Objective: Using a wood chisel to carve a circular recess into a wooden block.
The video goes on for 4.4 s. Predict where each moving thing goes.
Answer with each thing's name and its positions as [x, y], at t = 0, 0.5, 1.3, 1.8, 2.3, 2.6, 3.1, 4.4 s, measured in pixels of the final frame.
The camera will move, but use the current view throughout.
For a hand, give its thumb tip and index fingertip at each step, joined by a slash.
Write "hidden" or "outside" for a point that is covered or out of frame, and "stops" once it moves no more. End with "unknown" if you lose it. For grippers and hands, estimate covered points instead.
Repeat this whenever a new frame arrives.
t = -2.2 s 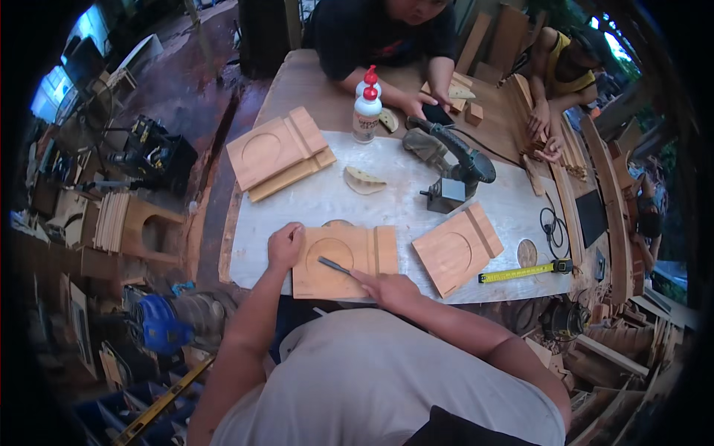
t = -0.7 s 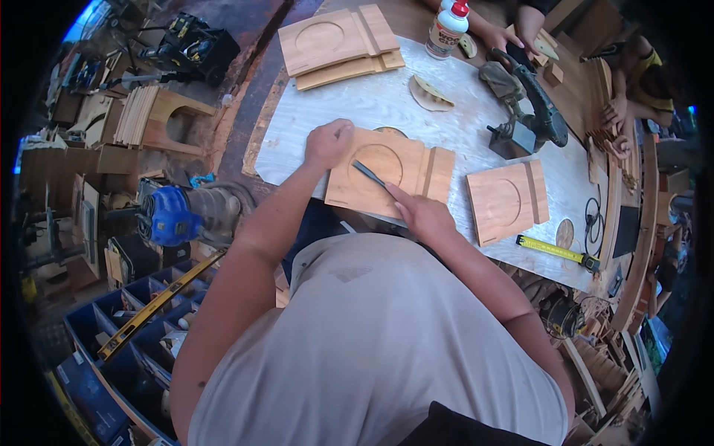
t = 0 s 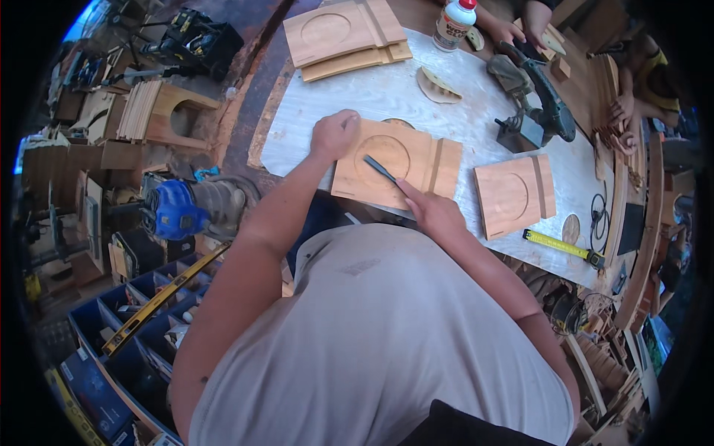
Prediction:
wooden block with circular recess and groove: [396, 166] [398, 167] [392, 167] [397, 129] [364, 96] [367, 93] [387, 90] [378, 110]
wood chisel: [397, 183] [399, 186] [476, 185] [485, 172] [463, 170] [455, 128] stops
left hand: [356, 116]/[356, 114] [356, 117]/[356, 115] [360, 114]/[348, 122] [379, 165]/[377, 143] [299, 66]/[289, 62] [286, 75]/[285, 75] [298, 60]/[297, 61] [307, 80]/[305, 81]
right hand: [408, 199]/[402, 177] [410, 205]/[403, 181] [475, 201]/[481, 183] [481, 185]/[481, 170] [461, 183]/[466, 166] [407, 156]/[416, 121] [348, 156]/[337, 105] [449, 142]/[449, 119]

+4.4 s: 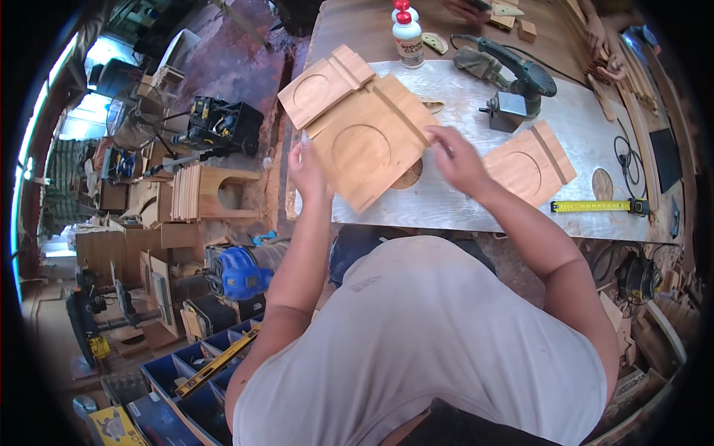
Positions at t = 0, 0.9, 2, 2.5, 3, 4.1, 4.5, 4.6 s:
wooden block with circular recess and groove: [371, 142] [369, 138] [377, 171] [397, 191] [408, 188] stops
wood chisel: [434, 132] [434, 132] [452, 157] [454, 162] [435, 210] [429, 202] stops
left hand: [307, 138]/[308, 138] [305, 110]/[291, 102] [320, 176]/[322, 173] [354, 225]/[353, 228] [394, 155]/[381, 136] [382, 161]/[364, 141] stops
right hand: [436, 146]/[428, 127] [401, 154]/[390, 147] [460, 170]/[461, 152] [456, 175]/[454, 160] [441, 228]/[438, 210] [441, 217]/[435, 200] stops

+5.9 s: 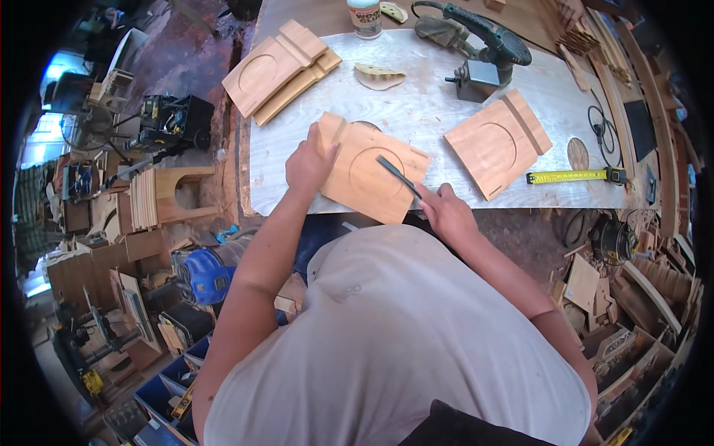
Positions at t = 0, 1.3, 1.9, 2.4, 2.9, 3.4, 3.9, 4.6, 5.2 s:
wooden block with circular recess and groove: [370, 168] [384, 167] [388, 172] [393, 175] [393, 173] [390, 175] [380, 175] [371, 166] [359, 144]
wood chisel: [412, 187] [415, 204] [417, 197] [420, 201] [422, 200] [410, 193] [401, 188] [388, 176] [384, 155]
left hand: [337, 143]/[315, 121] [360, 134]/[350, 142] [356, 146]/[354, 137] [359, 151]/[360, 137] [357, 151]/[361, 138] [355, 151]/[359, 138] [350, 151]/[351, 149] [351, 148]/[354, 135] [333, 132]/[332, 122]
right hand: [419, 200]/[416, 181] [428, 221]/[427, 199] [431, 214]/[418, 192] [431, 216]/[416, 194] [431, 216]/[417, 193] [420, 213]/[409, 189] [408, 208]/[404, 186] [404, 196]/[393, 176] [398, 173]/[388, 150]

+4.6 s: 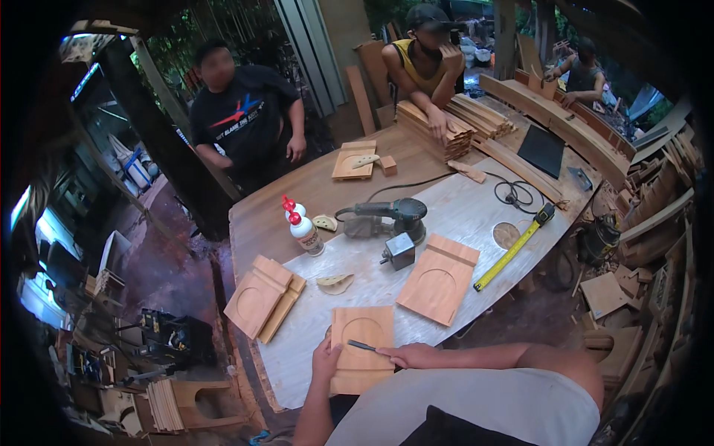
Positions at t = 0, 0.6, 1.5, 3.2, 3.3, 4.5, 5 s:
wooden block with circular recess and groove: [361, 349] [346, 336] [349, 333] [342, 336] [342, 336] [357, 335] [358, 338]
wood chisel: [377, 350] [366, 337] [373, 337] [353, 333] [353, 333] [372, 326] [399, 335]
left hand: [339, 342]/[338, 331] [321, 335]/[317, 327] [322, 338]/[323, 340] [309, 336]/[315, 346] [309, 336]/[315, 346] [336, 343]/[336, 349] [323, 326]/[305, 319]
right hand: [392, 359]/[378, 349] [379, 346]/[365, 333] [384, 346]/[368, 332] [424, 389]/[421, 386] [427, 389]/[423, 386] [392, 338]/[377, 323] [400, 347]/[394, 337]

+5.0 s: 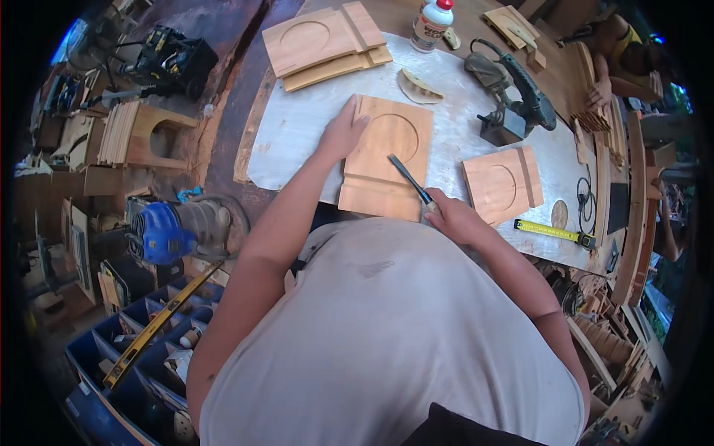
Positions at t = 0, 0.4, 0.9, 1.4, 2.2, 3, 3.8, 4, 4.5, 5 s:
wood chisel: [419, 188] [411, 195] [406, 197] [404, 192] [400, 180] [397, 167] [399, 173] [399, 175] [398, 174] [381, 168]
left hand: [367, 118]/[351, 96] [371, 123]/[364, 100] [369, 123]/[365, 105] [367, 122]/[363, 106] [364, 121]/[361, 103] [364, 120]/[361, 103] [365, 120]/[363, 104] [365, 119]/[362, 104] [363, 120]/[361, 103] [355, 122]/[353, 102]
right hand: [428, 206]/[427, 190] [423, 204]/[414, 182] [416, 206]/[409, 184] [414, 202]/[407, 180] [414, 192]/[409, 170] [413, 178]/[406, 160] [416, 184]/[407, 166] [416, 186]/[408, 168] [414, 183]/[407, 166] [406, 180]/[397, 166]

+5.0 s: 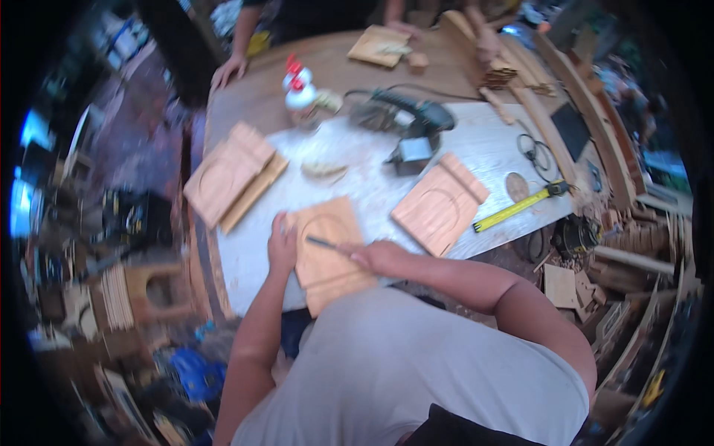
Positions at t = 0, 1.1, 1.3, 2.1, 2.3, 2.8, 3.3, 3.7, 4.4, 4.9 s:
wood chisel: [338, 248] [334, 246] [334, 245] [355, 247] [350, 246] [348, 245] [349, 245] [349, 242] [355, 242] [339, 249]
right hand: [353, 255]/[342, 246] [348, 256]/[333, 243] [347, 256]/[334, 242] [372, 260]/[355, 240] [369, 258]/[353, 243] [366, 257]/[352, 242] [368, 255]/[353, 241] [367, 254]/[354, 238] [372, 252]/[359, 236] [355, 260]/[340, 244]

